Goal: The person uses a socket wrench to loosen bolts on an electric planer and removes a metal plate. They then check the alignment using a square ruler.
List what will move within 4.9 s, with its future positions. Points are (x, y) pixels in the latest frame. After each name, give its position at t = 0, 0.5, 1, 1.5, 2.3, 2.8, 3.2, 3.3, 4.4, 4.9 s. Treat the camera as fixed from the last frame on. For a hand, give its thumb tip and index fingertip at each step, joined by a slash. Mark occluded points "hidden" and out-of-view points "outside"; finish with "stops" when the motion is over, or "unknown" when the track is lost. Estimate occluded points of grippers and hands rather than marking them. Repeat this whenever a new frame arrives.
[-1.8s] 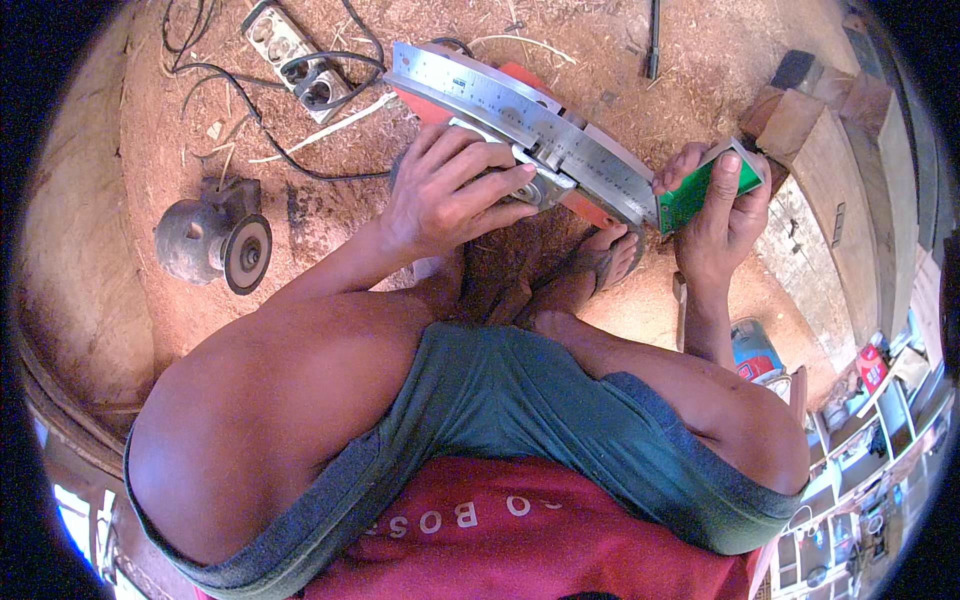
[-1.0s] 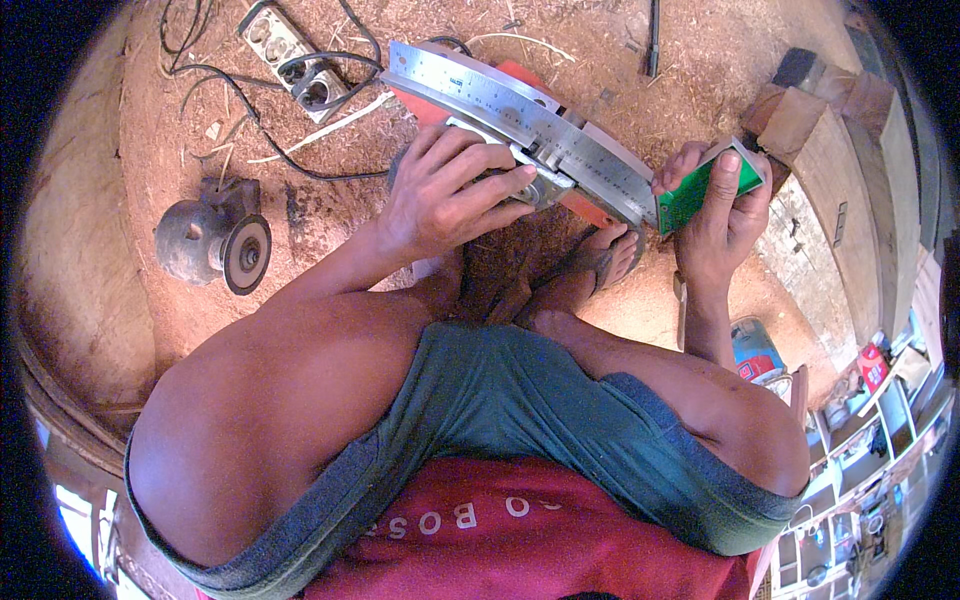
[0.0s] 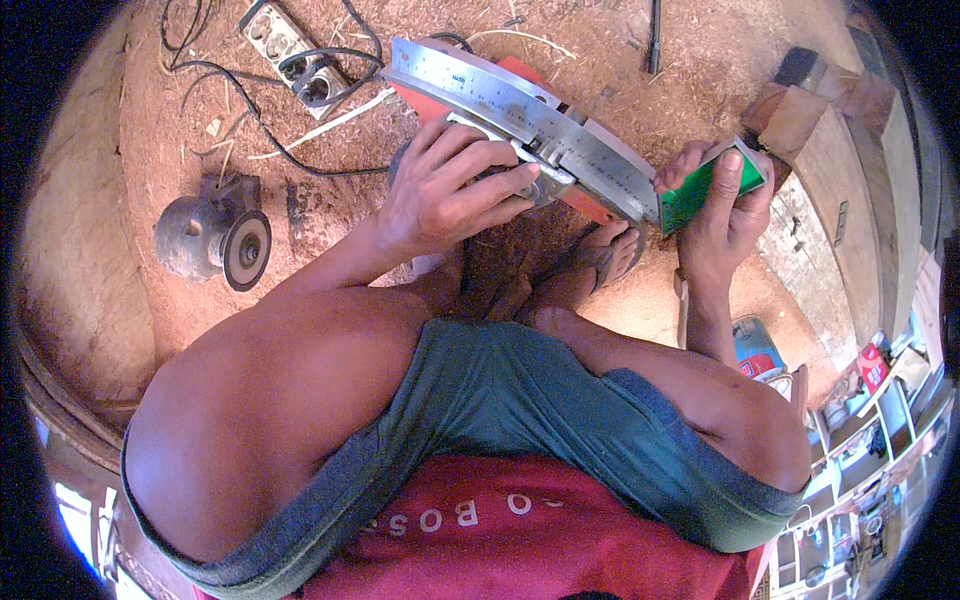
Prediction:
steel square ruler with green handle: (579, 145) (579, 146) (580, 147) (580, 148) (579, 148) (579, 148) (590, 119) (589, 121) (577, 141) (577, 141)

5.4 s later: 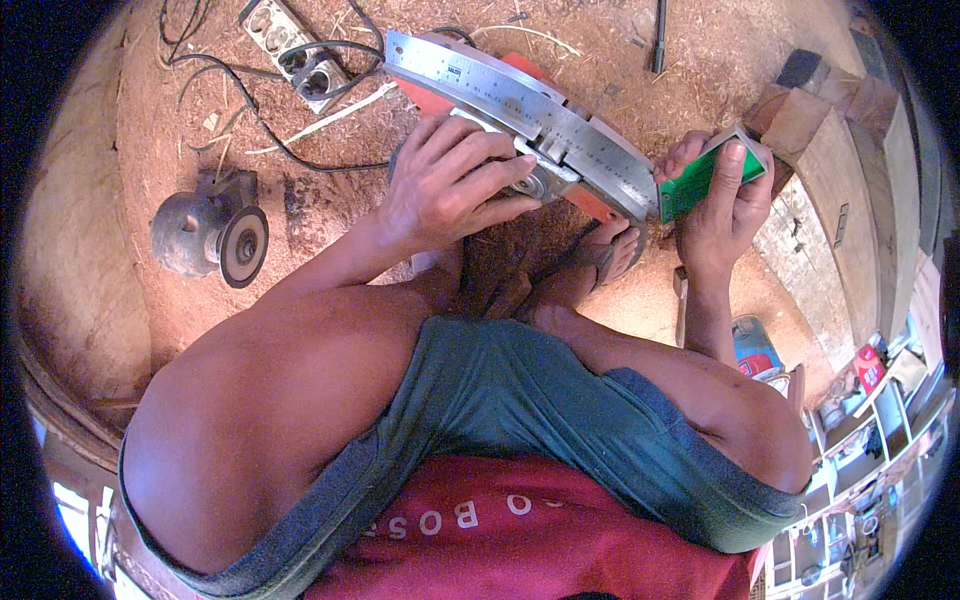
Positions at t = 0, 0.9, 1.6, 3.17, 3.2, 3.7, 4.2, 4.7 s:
steel square ruler with green handle: (581, 138) (580, 139) (580, 139) (579, 140) (579, 140) (583, 137) (601, 111) (609, 105)
right hand: (734, 145)/(715, 142) (730, 143)/(713, 144) (729, 144)/(713, 143) (731, 140)/(714, 138) (731, 139)/(714, 138) (733, 142)/(716, 138) (755, 130)/(730, 130) (740, 107)/(725, 107)

